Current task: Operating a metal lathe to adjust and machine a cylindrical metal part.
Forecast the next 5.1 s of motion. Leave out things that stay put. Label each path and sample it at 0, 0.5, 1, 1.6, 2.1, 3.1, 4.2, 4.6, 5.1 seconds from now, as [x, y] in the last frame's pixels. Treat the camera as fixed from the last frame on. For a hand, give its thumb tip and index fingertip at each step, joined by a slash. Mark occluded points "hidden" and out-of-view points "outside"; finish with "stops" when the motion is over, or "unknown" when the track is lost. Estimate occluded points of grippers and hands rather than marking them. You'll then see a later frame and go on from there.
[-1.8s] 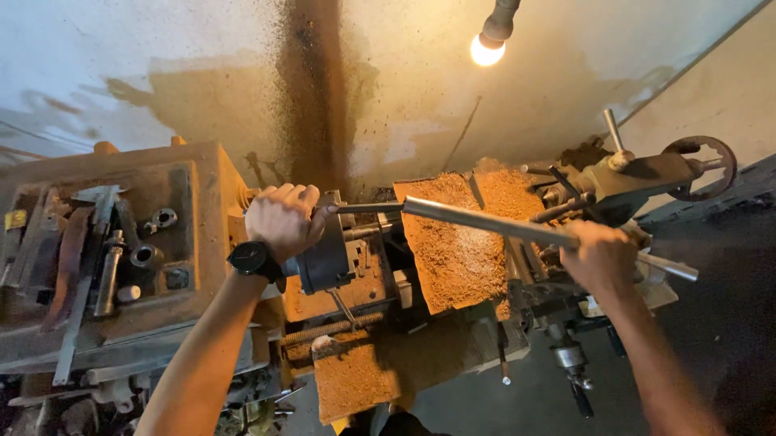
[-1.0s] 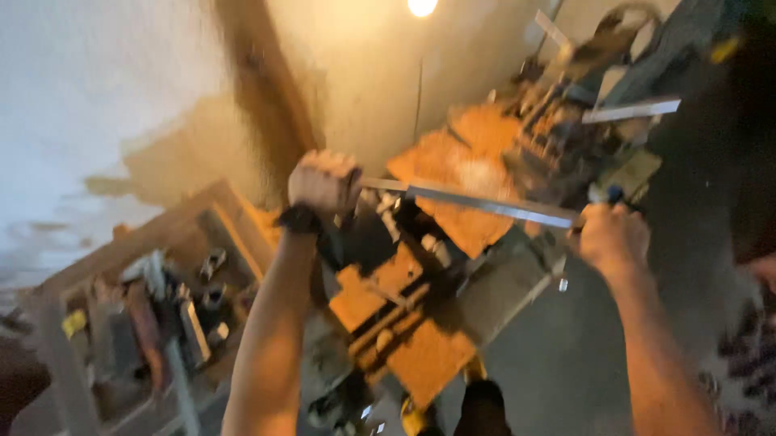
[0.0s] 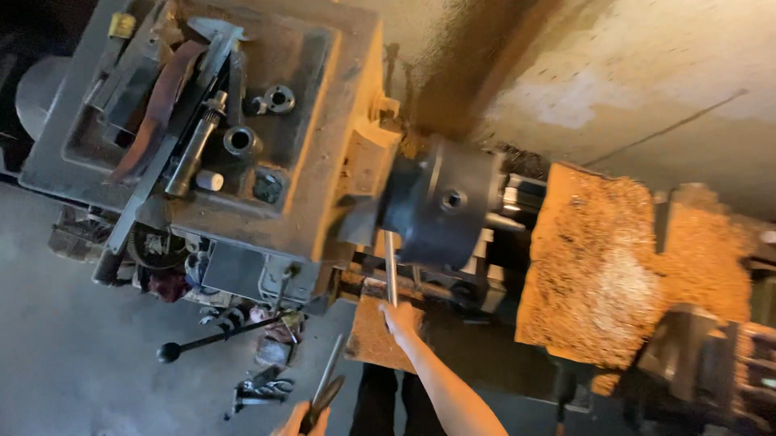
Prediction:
shiny steel pipe: [392, 272] [360, 269] stops
T-handle chuck key: [324, 385] [344, 332] [370, 275] [394, 278] stops
round lathe chuck: [446, 203] [446, 203] [446, 203] [446, 203] [446, 203] [446, 203] [446, 203] [439, 211] [451, 224]
small black switch lever: [284, 288] [284, 288] [284, 288] [284, 288] [277, 274] [277, 295] stops
left hand: [330, 400]/[317, 402] [346, 350]/[338, 344] [398, 269]/[392, 263] [293, 308]/[256, 299] [284, 279]/[274, 287] [359, 324]/[350, 301] [432, 360]/[430, 330] [456, 308]/[443, 266] [513, 235]/[498, 190]
right hand: [381, 302]/[386, 313] [384, 295]/[384, 292] [437, 357]/[432, 355] [474, 321]/[470, 312] [472, 337]/[465, 330] [468, 349]/[462, 343] [470, 354]/[464, 347] [466, 351]/[458, 345] [475, 310]/[468, 304]

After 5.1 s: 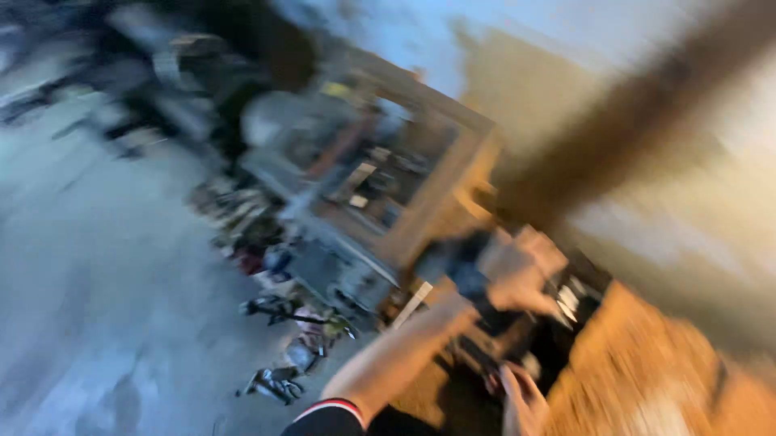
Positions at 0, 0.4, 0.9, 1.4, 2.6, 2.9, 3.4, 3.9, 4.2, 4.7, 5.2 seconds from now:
round lathe chuck: [509, 281] [520, 284] [503, 245] [499, 269] [499, 269] [502, 272] [508, 276] [501, 277] stops
hollow flanged metal cylinder: hidden hidden hidden hidden hidden [582, 312] [553, 211] [557, 262] [508, 382] [502, 417] [499, 423]
left hand: [559, 303]/[555, 264] [572, 278]/[557, 254] [581, 266]/[576, 242] outside [442, 362]/[447, 365] [438, 280]/[458, 282] [452, 278]/[472, 277] [444, 275]/[464, 275] [416, 318]/[435, 329] [347, 291]/[338, 293] [343, 298]/[344, 278]

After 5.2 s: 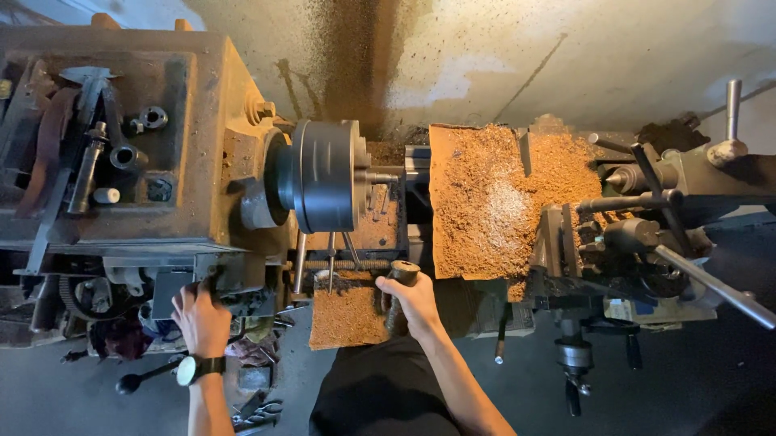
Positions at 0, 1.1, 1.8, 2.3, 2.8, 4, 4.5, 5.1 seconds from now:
hollow flanged metal cylinder: [400, 294] [407, 296] [407, 294] [403, 298] [408, 303] [407, 303] [415, 288] [403, 157]
left hand: [221, 301]/[209, 282] [310, 281]/[299, 273] [233, 280]/[224, 295] [237, 293]/[215, 282] [330, 283]/[323, 263] [354, 280]/[350, 258] [365, 275]/[364, 257] [397, 205]/[385, 184]
right hand: [379, 282]/[387, 286] [388, 283]/[393, 285] [386, 281]/[391, 283] [381, 286]/[388, 288] [388, 289]/[393, 288] [389, 288]/[391, 284] [403, 268]/[409, 258] [384, 166]/[395, 148]

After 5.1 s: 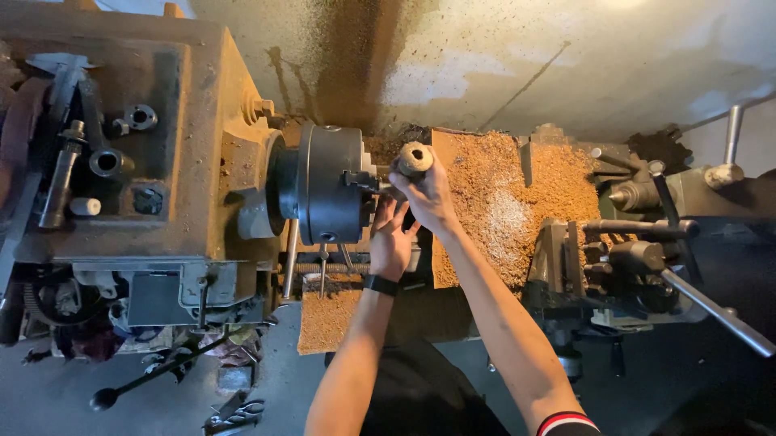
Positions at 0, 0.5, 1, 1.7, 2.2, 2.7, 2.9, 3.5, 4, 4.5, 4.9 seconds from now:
small black switch lever: [204, 302] [204, 302] [204, 302] [206, 284] [202, 289] [207, 301] stops
hollow flanged metal cylinder: [411, 167] [400, 163] [418, 255] [401, 300] [402, 307] [401, 313] [402, 314] [404, 313] [405, 309] [409, 248] [391, 229]
left hand: [401, 215]/[386, 191] [400, 213]/[388, 191] [380, 259]/[380, 248] [211, 291]/[204, 304] [227, 299]/[197, 293] [313, 301]/[302, 282] [354, 302]/[345, 278] [363, 304]/[357, 280] [364, 296]/[357, 273] [344, 195]/[336, 177] [347, 181]/[338, 162]
right hand: [391, 176]/[403, 156] [381, 172]/[394, 150] [419, 227]/[416, 229] [399, 273]/[393, 279] [399, 281]/[396, 287] [396, 287]/[394, 294] [398, 288]/[395, 296] [400, 287]/[397, 294] [400, 284]/[396, 293] [403, 235]/[399, 237] [387, 216]/[383, 222]

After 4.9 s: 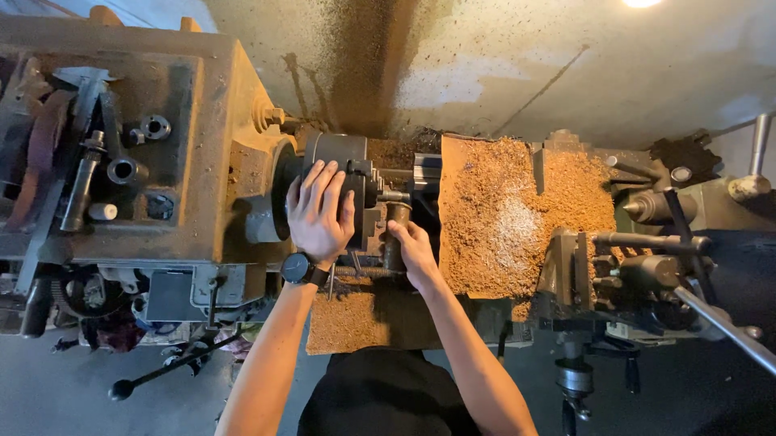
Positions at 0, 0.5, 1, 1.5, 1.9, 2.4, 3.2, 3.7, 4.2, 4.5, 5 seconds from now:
hollow flanged metal cylinder: [395, 236] [406, 257] [402, 234] [396, 295] [391, 313] [395, 315] [395, 321] [501, 358] [643, 352] hidden hidden
left hand: [348, 190]/[341, 172] [348, 191]/[342, 171] [347, 191]/[342, 173] [329, 278]/[319, 266] [217, 301]/[214, 305] [223, 305]/[210, 288] [345, 309]/[339, 288] [468, 335]/[468, 322] [614, 367]/[610, 354] [628, 363]/[623, 349] [629, 355]/[621, 342]
right hand: [392, 224]/[388, 229] [399, 237]/[396, 242] [397, 220]/[394, 229] [394, 278]/[388, 283] [385, 294]/[382, 300] [387, 299]/[385, 304] [389, 304]/[387, 308] [498, 346]/[491, 349] [636, 364]/[641, 347] [623, 327]/[620, 321] [620, 321]/[619, 313]

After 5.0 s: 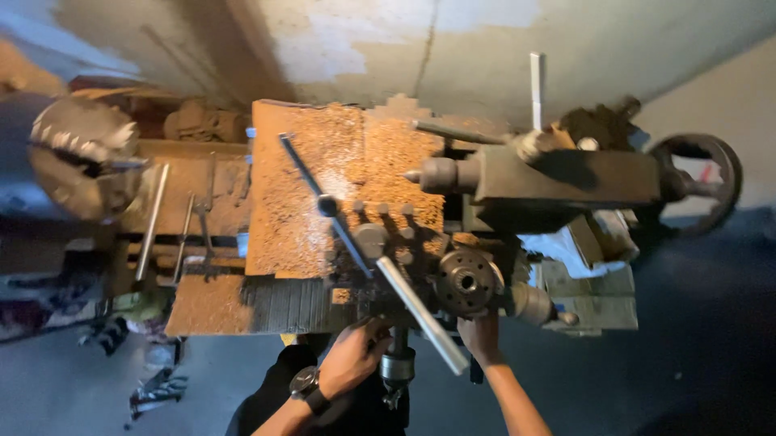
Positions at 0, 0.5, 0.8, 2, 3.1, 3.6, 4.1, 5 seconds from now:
round metal drum with holes: [467, 282] [467, 282] [467, 281] [469, 277] [442, 399] [207, 313] [101, 295] [147, 159]
left hand: [388, 340]/[389, 326] [299, 318]/[298, 307] [206, 309]/[208, 299] [339, 351]/[344, 336] [404, 345]/[397, 342] [195, 308]/[212, 297] [81, 287]/[103, 268] [120, 302]/[132, 298]
right hand: [457, 307]/[457, 298] [431, 363]/[438, 362] [300, 324]/[302, 322] [442, 307]/[493, 254] [453, 423]/[460, 396] [186, 361]/[234, 275] [84, 334]/[129, 252] [121, 170]/[172, 129]

